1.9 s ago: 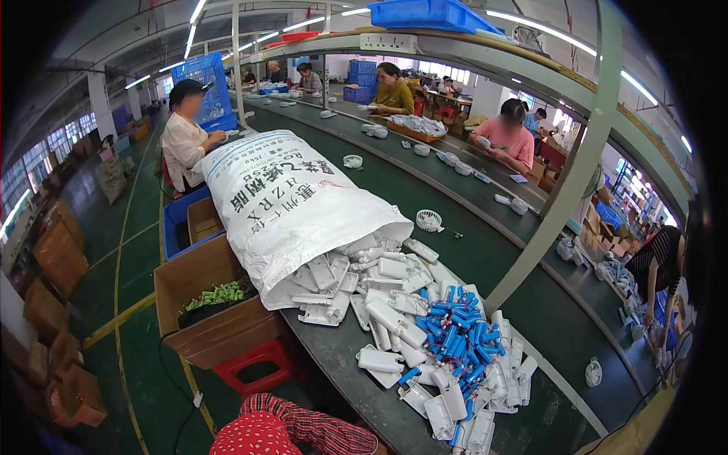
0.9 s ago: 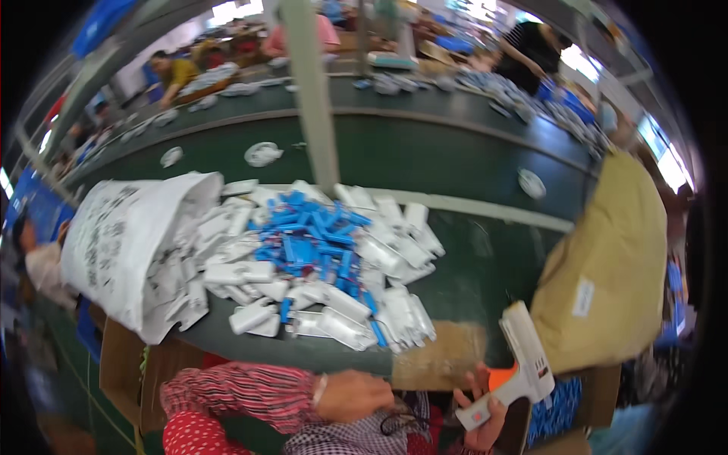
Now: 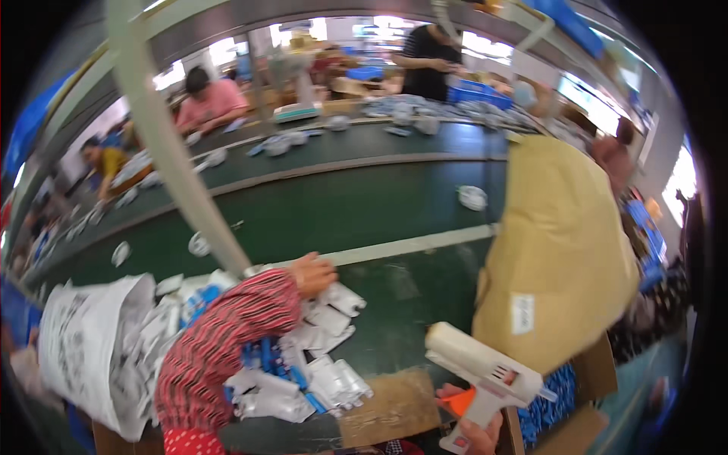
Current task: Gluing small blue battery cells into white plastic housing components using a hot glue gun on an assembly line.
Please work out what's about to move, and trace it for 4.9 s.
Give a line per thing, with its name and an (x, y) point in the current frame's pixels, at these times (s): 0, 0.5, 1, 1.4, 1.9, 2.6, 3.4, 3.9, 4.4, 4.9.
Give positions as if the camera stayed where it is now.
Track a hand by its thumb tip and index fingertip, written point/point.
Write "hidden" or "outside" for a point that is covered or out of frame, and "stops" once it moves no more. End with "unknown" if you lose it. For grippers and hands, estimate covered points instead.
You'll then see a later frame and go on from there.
white hot glue gun with orange trigger: (489, 373) (502, 385) (511, 387) (500, 380) (480, 371) (448, 340) (414, 321) (423, 316) (426, 319) (440, 322)
white plastic housing shell: (345, 299) (378, 315) (403, 340) stops
white plastic housing shell: hidden (362, 287) (355, 290) (369, 302) (364, 294) (373, 311) (370, 306) (369, 309) (379, 307) (373, 306)
left hand: (325, 287)/(332, 280) (357, 321)/(368, 311) (373, 320)/(379, 311) (358, 304)/(368, 300) (365, 299)/(355, 287) (361, 318)/(367, 288) (360, 322)/(369, 278) (361, 322)/(368, 278) (365, 322)/(371, 277) (270, 312)/(254, 299)
right hand: (465, 424)/(471, 399) (464, 437)/(466, 420) (479, 415)/(486, 389) (472, 423)/(482, 387) (458, 414)/(470, 380) (438, 381)/(440, 350) (406, 352)/(409, 338) (416, 350)/(420, 337) (418, 351)/(421, 340) (428, 355)/(429, 340)

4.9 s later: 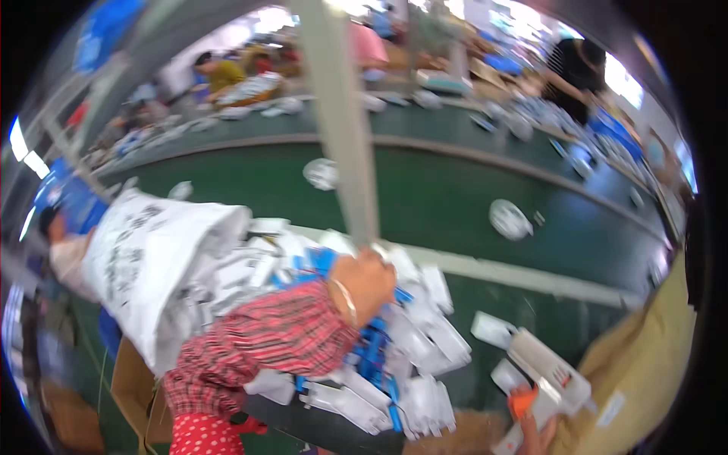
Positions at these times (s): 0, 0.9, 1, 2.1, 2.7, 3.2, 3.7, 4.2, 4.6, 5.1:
white hot glue gun with orange trigger: (547, 378) (549, 369) (549, 372) (552, 382) (539, 381) (541, 387) (543, 392) (542, 388) (542, 376) (542, 368)
blue battery cell with wire: hidden hidden hidden (460, 306) (486, 341) (493, 321) (492, 332) stops
left hand: (395, 305)/(381, 284) (393, 301)/(393, 296) (391, 302)/(392, 296) (455, 309)/(471, 283) (486, 337)/(486, 338) (489, 325)/(492, 314) (484, 335)/(489, 326) stops
right hand: (522, 405)/(528, 389) (528, 418)/(536, 412) (530, 420)/(537, 413) (530, 410)/(540, 386) (519, 408)/(527, 388) (518, 416)/(527, 394) (519, 420)/(529, 399) (517, 417)/(528, 396) (518, 409)/(530, 389) (522, 400)/(531, 386)

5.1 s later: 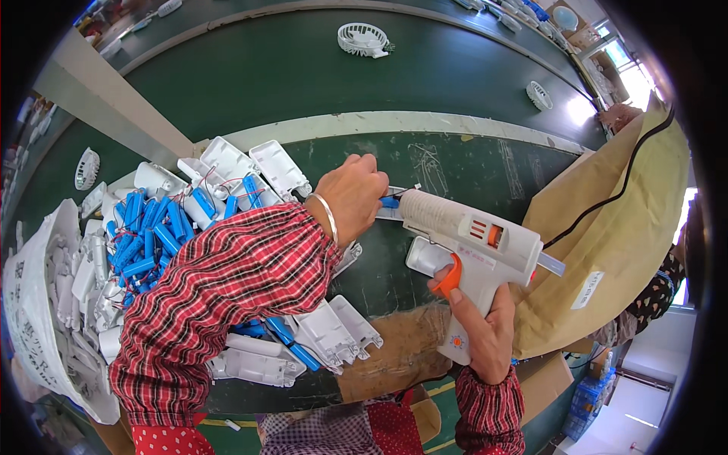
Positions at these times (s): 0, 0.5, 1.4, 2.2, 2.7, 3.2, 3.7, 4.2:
white hot glue gun with orange trigger: (473, 239) (478, 249) (511, 281) (485, 302) (501, 299) (506, 303) (489, 282) (492, 283)
white plastic housing shell: (431, 258) (431, 258) (431, 258) (434, 254) (432, 253) (421, 242) (400, 224) (401, 223)
left hand: (376, 205)/(377, 194) (377, 204)/(377, 194) (401, 256)/(430, 209) (400, 266)/(433, 219) (399, 264)/(432, 219) (389, 258)/(413, 211) (369, 244)/(383, 199) (355, 226)/(353, 194)
right hand: (458, 292)/(464, 265) (462, 299)/(466, 275) (503, 335)/(500, 293) (470, 346)/(474, 321) (485, 343)/(489, 320) (492, 346)/(494, 313) (477, 335)/(478, 295) (481, 333)/(484, 291)

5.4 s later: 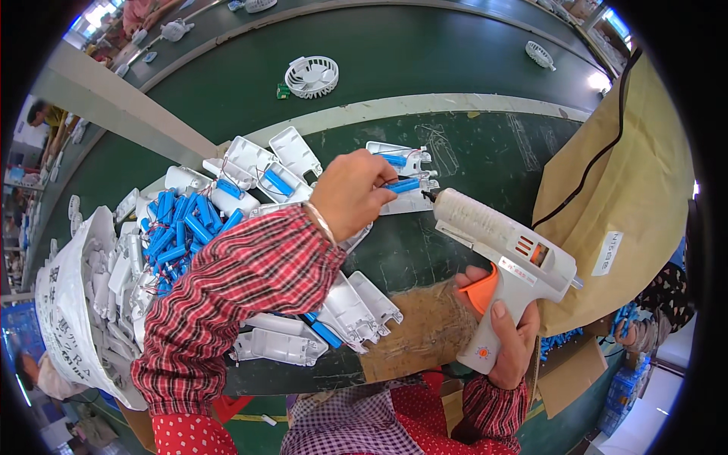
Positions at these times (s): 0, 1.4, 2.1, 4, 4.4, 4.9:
white hot glue gun with orange trigger: (510, 248) (502, 247) (496, 226) (510, 243) (518, 246) (528, 253)
white plastic housing shell: (408, 196) (408, 196) (408, 196) (422, 177) (409, 175) (409, 175)
white plastic housing shell: hidden hidden hidden hidden (291, 216) (334, 229)
blue battery cell with wire: (400, 185) (412, 196) (412, 197) (415, 178) (400, 176) (400, 176)
left hand: (389, 197)/(388, 180) (401, 199)/(395, 193) (403, 200)/(397, 193) (410, 186)/(398, 173) (279, 204)/(276, 198) (318, 237)/(318, 231)
right hand: (500, 303)/(501, 261) (491, 300)/(496, 263) (482, 277)/(489, 250) (501, 300)/(505, 258) (514, 302)/(511, 259) (519, 320)/(519, 269)

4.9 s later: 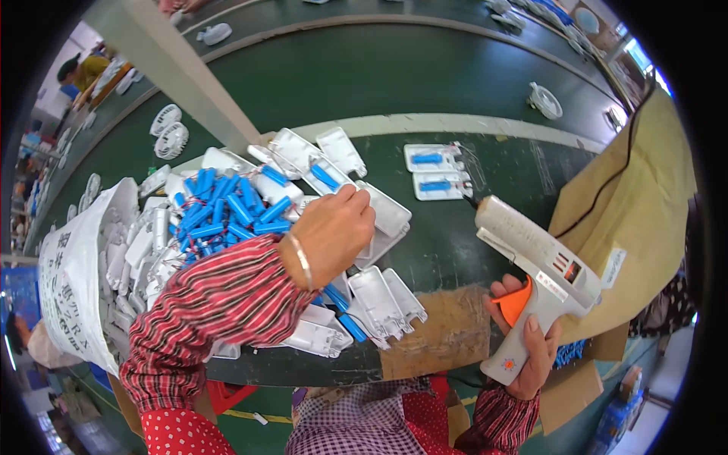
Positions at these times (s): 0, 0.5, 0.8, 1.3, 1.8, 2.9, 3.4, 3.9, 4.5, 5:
white hot glue gun with orange trigger: (543, 262) (561, 270) (564, 272) (566, 275) (575, 279) (566, 286) (552, 276) (500, 244) (515, 245) (522, 251)
white plastic housing shell: (377, 225) (424, 243) (451, 266) (455, 250) (455, 250) (451, 215) (451, 211) stops
white plastic housing shell: (384, 209) (384, 209) (384, 209) (386, 195) (474, 275) (457, 246) (455, 241) (448, 242) stops
blue battery cell with wire: (324, 176) (324, 176) (324, 176) (324, 176) (324, 176) (324, 176) (324, 176) (324, 176) (332, 180) (339, 183)
left hand: (357, 232)/(358, 226) (419, 261)/(415, 255) (435, 314)/(446, 304) (401, 240)/(406, 223) (459, 334)/(467, 325) (430, 241)/(435, 234) (428, 234)/(436, 226) (399, 204)/(405, 183) (385, 153)/(387, 134) (327, 182)/(333, 174)
right hand: (533, 319)/(533, 277) (550, 326)/(553, 286) (553, 326)/(554, 288) (553, 327)/(556, 289) (559, 331)/(563, 292) (550, 336)/(557, 296) (539, 329)/(544, 289) (495, 289)/(494, 262) (508, 285)/(508, 265) (513, 294)/(515, 269)

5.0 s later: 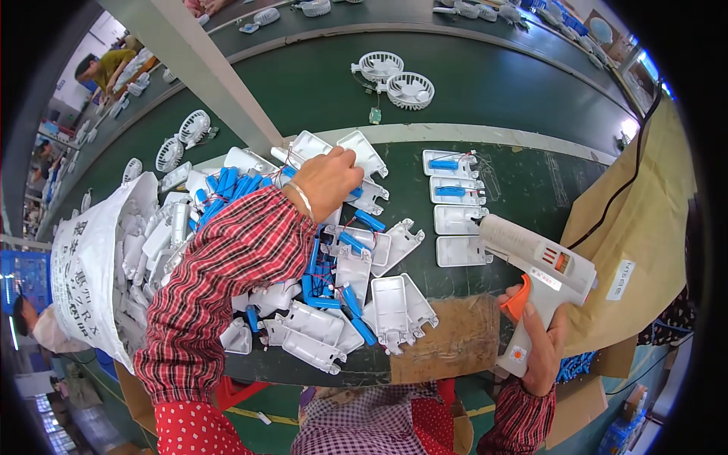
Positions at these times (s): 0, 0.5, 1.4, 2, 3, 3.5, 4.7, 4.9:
white hot glue gun with orange trigger: (539, 259) (543, 263) (550, 262) (546, 274) (535, 250) (535, 254) (546, 273) (551, 278)
blue battery cell with wire: (354, 190) (359, 164) (358, 435) (458, 216) (457, 220) (457, 219) (455, 204) (455, 204)
left hand: (342, 189)/(349, 181) (363, 168)/(363, 153) (341, 434)/(354, 425) (454, 223)/(451, 211) (449, 226)/(446, 215) (449, 225)/(445, 215) (449, 234)/(445, 221) (446, 267)/(438, 251)
right hand: (530, 306)/(532, 281) (534, 311)/(535, 282) (540, 312)/(539, 283) (537, 321)/(536, 293) (521, 296)/(526, 273) (522, 301)/(525, 282) (539, 319)/(542, 283) (541, 326)/(544, 291)

